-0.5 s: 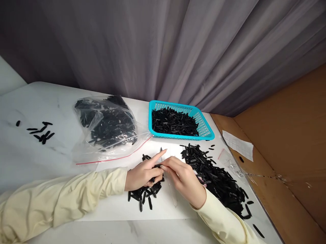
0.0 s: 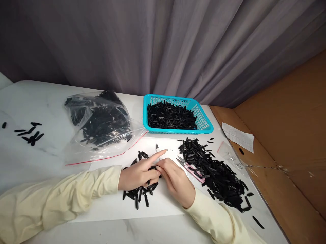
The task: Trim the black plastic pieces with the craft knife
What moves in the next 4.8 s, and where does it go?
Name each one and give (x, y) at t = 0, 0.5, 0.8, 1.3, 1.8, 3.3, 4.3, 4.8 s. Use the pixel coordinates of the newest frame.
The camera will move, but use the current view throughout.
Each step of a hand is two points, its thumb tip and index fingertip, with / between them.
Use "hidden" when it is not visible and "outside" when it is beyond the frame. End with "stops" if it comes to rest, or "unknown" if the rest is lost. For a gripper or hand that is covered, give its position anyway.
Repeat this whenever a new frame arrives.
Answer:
small black plastic piece: (153, 167) (159, 166) (159, 165) (159, 166) (159, 167) (160, 168) (148, 167) (147, 167)
left hand: (160, 172)/(165, 150) (158, 168)/(168, 155) (157, 167)/(168, 155) (157, 167)/(169, 156) (156, 168)/(170, 157) (155, 169)/(169, 162) (155, 156)/(163, 154) (156, 155)/(163, 155)
right hand: (160, 168)/(154, 171) (165, 168)/(159, 168) (166, 169)/(160, 170) (167, 169)/(160, 171) (166, 170)/(159, 168) (166, 170)/(163, 177) (150, 170)/(145, 170) (153, 168)/(144, 168)

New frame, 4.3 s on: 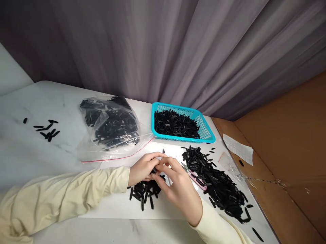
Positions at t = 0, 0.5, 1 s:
right hand: (157, 173)/(153, 172) (160, 171)/(153, 170) (165, 174)/(157, 170)

